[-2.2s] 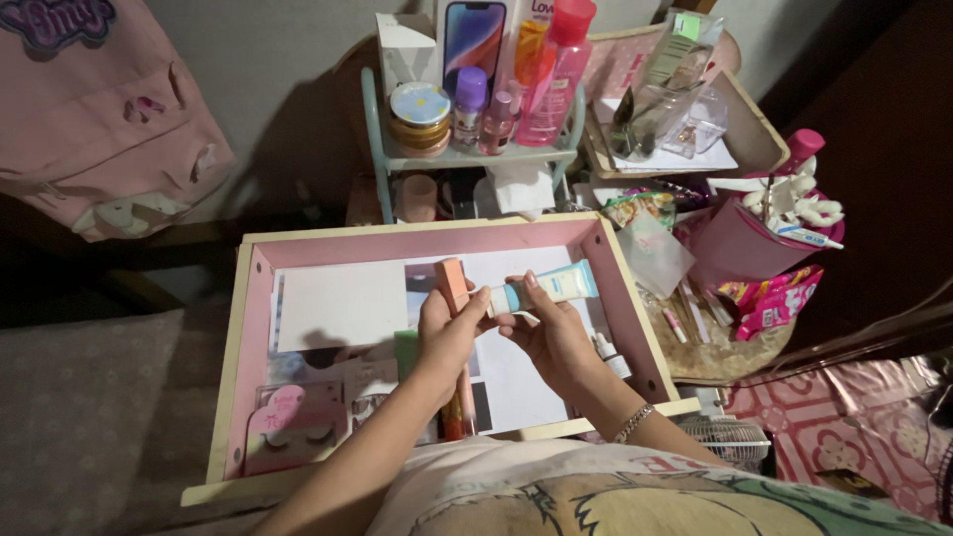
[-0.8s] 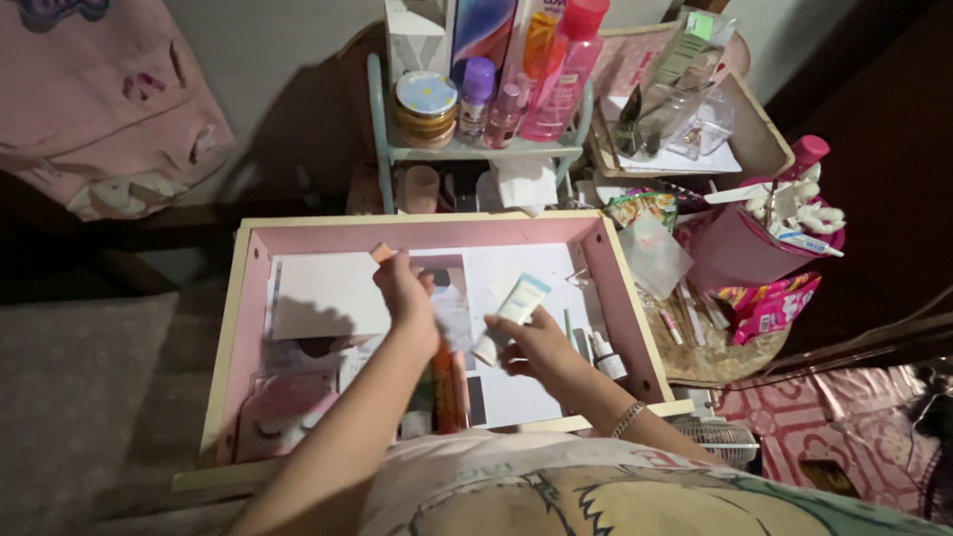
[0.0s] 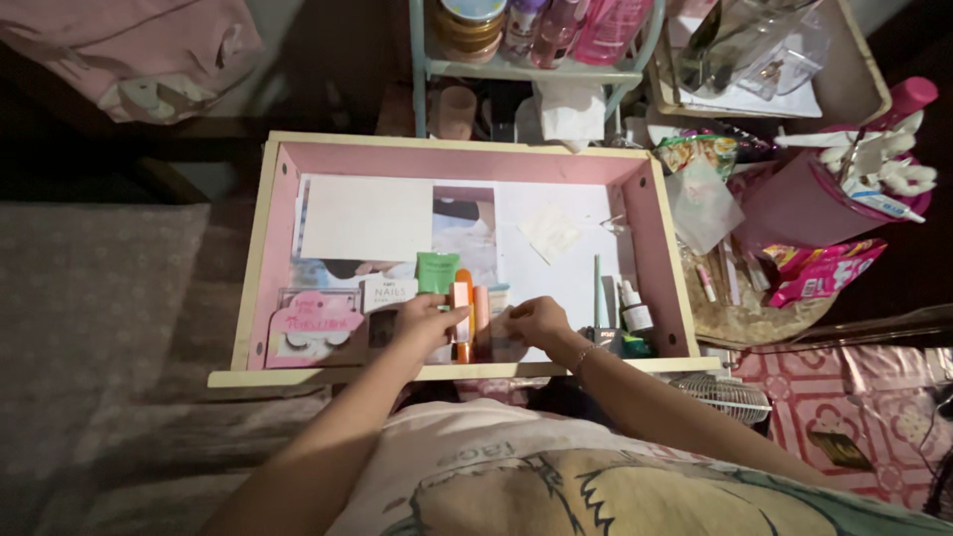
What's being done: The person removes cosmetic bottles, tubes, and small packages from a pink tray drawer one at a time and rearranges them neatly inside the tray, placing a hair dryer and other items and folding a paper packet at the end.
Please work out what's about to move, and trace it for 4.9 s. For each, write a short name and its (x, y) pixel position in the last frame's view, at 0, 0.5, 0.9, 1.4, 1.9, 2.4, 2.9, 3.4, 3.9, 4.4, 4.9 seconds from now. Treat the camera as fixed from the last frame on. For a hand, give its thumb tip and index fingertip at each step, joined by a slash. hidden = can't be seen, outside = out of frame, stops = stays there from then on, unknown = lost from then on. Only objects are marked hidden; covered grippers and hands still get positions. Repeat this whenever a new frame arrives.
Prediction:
peach rectangular lip tint: (481, 313) (479, 306) (502, 307) (529, 308) (555, 309) (545, 312) (526, 327) (520, 330) (517, 325) (518, 327) (518, 337)
slim pale pink tube: (460, 310) (472, 307) (482, 304) (482, 314) (482, 324) (482, 315) (481, 307) stops
left hand: (466, 310)/(454, 303) (478, 316)/(475, 311) (493, 335)/(493, 311) (482, 355)/(485, 292) (481, 352)/(486, 291) (481, 343)/(504, 318) (476, 351)/(503, 339) (473, 352)/(498, 338) (469, 347)/(484, 333) (470, 344)/(486, 332) (475, 347)/(496, 341)
right hand: (508, 323)/(512, 320) (517, 295)/(513, 294) (538, 296)/(525, 298) (540, 304)/(532, 304) (554, 307)/(547, 301) (544, 320)/(541, 304) (529, 334)/(531, 312) (525, 347)/(529, 313) (533, 335)/(528, 301) (532, 328)/(526, 306) (525, 327)/(520, 314)

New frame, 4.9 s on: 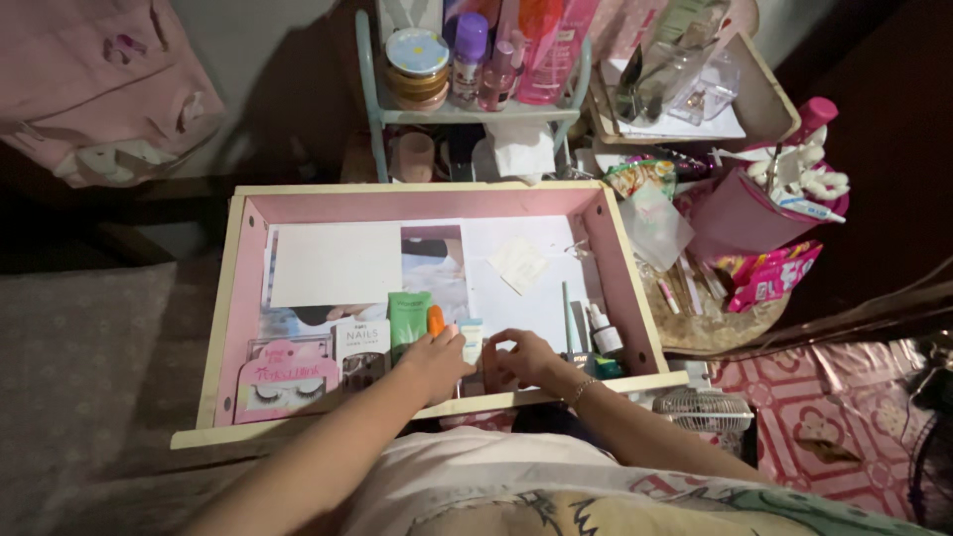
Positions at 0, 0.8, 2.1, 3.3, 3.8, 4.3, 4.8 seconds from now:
peach rectangular lip tint: (490, 365) hidden (510, 361) stops
green snack packet: (640, 177) (640, 177) (651, 262) (651, 184) (645, 197) (688, 179) (687, 137)
translucent plastic pouch: (655, 226) (667, 219) (707, 228) stops
left hand: (449, 380)/(470, 371) (572, 339)/(597, 328) (714, 291)/(713, 241) (697, 285)/(669, 231) (706, 243)/(670, 191) (694, 191)/(697, 170) (712, 161)/(702, 124)
right hand: (497, 355)/(492, 343) (687, 240)/(677, 250) (718, 291)/(715, 272) (697, 216)/(700, 195) (715, 206)/(711, 199) (753, 179)/(735, 140) (744, 114)/(735, 108)

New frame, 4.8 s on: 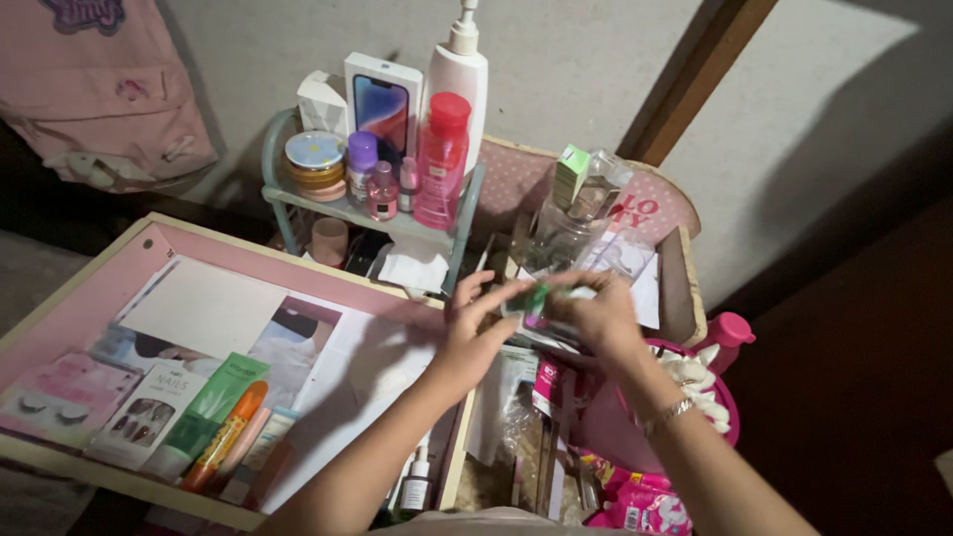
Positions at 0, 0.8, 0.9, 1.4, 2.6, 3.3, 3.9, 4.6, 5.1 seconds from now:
green snack packet: (532, 299) (564, 192) (567, 194) (579, 193) (585, 208) stops
purple and grey dryer-shaped handheld fan: (557, 331) (557, 331) (557, 331) (557, 331) (557, 331) (555, 326) (568, 372) (540, 377) (486, 429)
left hand: (508, 328)/(506, 286) (489, 388)/(469, 320) (488, 389)/(468, 321) (475, 397)/(462, 331) (481, 414)/(485, 379) (456, 485)/(481, 457) (469, 475)/(490, 444) (520, 374)/(495, 352) (496, 394)/(503, 384)
right hand: (556, 292)/(551, 283) (556, 204)/(581, 202) (550, 202)/(584, 205) (562, 204)/(582, 190) (559, 275)/(561, 255) (530, 331)/(547, 310) (556, 359)/(569, 356) (566, 434)/(573, 380) (560, 372)/(518, 358)

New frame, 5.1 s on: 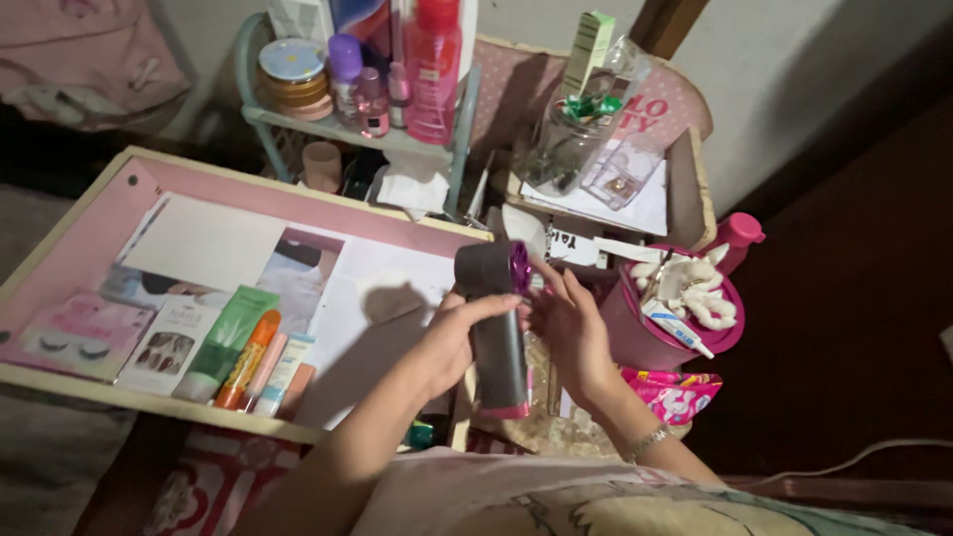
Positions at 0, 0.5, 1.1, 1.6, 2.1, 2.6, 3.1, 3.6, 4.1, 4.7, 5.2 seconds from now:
purple and grey dryer-shaped handheld fan: (499, 328) (291, 243) (258, 298) (213, 322) (182, 318) (247, 310) (245, 312) (210, 326) (200, 334) (297, 332) (390, 347)
white paper packet with string: (392, 299) (392, 299) (392, 299) (392, 299) (392, 299) (392, 299) (385, 299) (383, 300) (372, 286) (472, 246) (503, 242)
left hand: (507, 295)/(513, 288) (286, 202)/(314, 220) (282, 276)/(314, 283) (231, 298)/(263, 302) (210, 295)/(233, 302) (267, 288)/(278, 292) (265, 289)/(270, 292) (231, 302)/(249, 299) (225, 307)/(253, 318) (319, 308)/(329, 312) (403, 324)/(406, 332)
right hand: (570, 271)/(526, 264) (450, 347)/(437, 349) (343, 279)/(346, 279) (184, 340)/(239, 299) (385, 323)/(403, 303) (416, 288)/(422, 266) (380, 305)/(404, 279) (395, 307)/(409, 298) (384, 307)/(391, 309) (488, 273)/(491, 271) (516, 286)/(512, 288)

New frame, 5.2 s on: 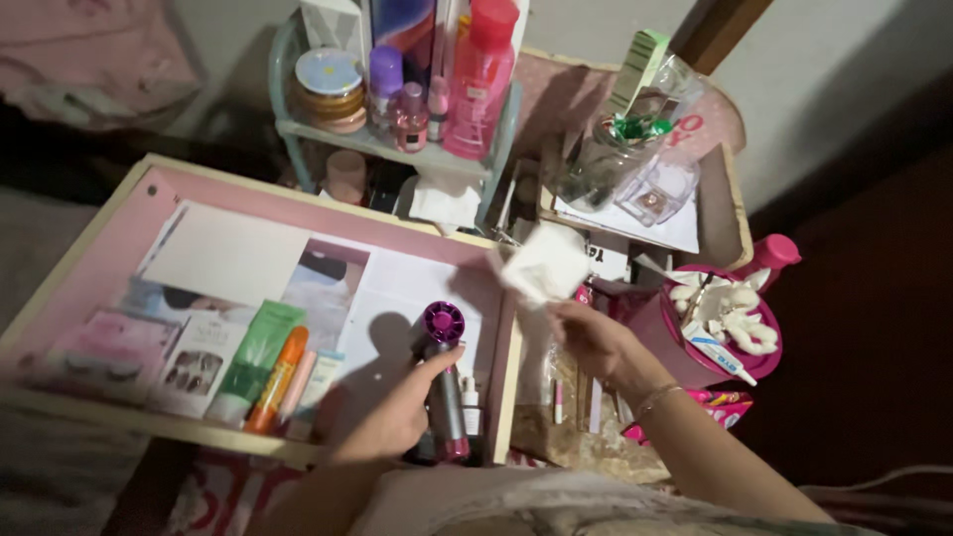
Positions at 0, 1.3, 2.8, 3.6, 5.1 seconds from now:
white paper packet with string: (545, 264) (383, 284) stops
right hand: (558, 309)/(553, 310) (535, 253)/(547, 243) (587, 263)/(584, 257) (604, 293)/(573, 251) (604, 251)/(626, 254)

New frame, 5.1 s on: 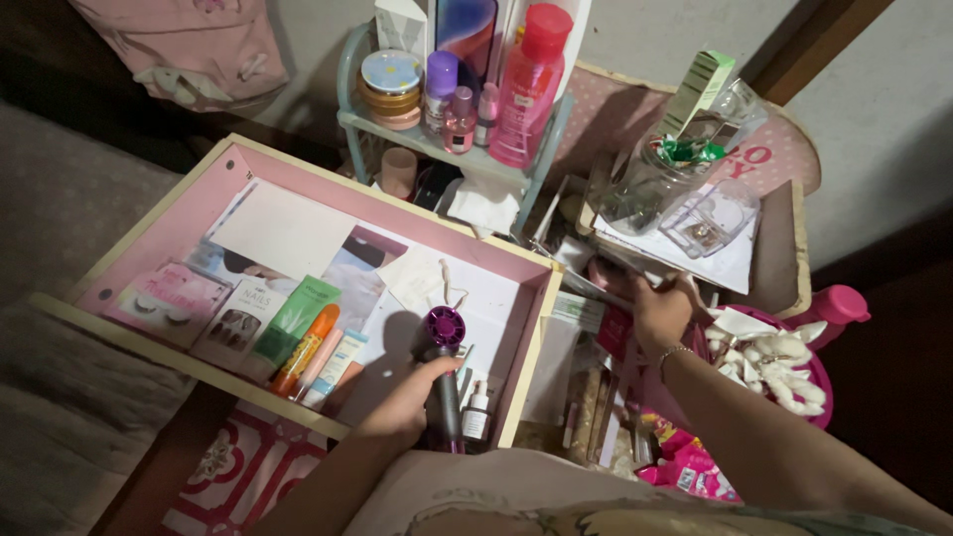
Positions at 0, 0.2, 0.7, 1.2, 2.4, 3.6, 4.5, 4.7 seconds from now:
purple and grey dryer-shaped handheld fan: (445, 378) (447, 377) (443, 374) (442, 372) (325, 350) (311, 319) stops
small pink makeup palette: (610, 277) (606, 275) (600, 267) hidden (477, 290) (477, 283) stops
left hand: (456, 361)/(463, 367) (456, 361)/(459, 364) (456, 357)/(459, 373) (455, 354)/(454, 368) (346, 329)/(349, 337) (329, 300)/(336, 305) (326, 303)/(331, 308) (321, 299)/(326, 310)
right hand: (638, 275)/(662, 282) (620, 275)/(633, 279) (592, 282)/(622, 284) (613, 265)/(617, 262) (464, 324)/(486, 299) (454, 345)/(474, 310) (466, 335)/(469, 296) (467, 323)/(468, 298)

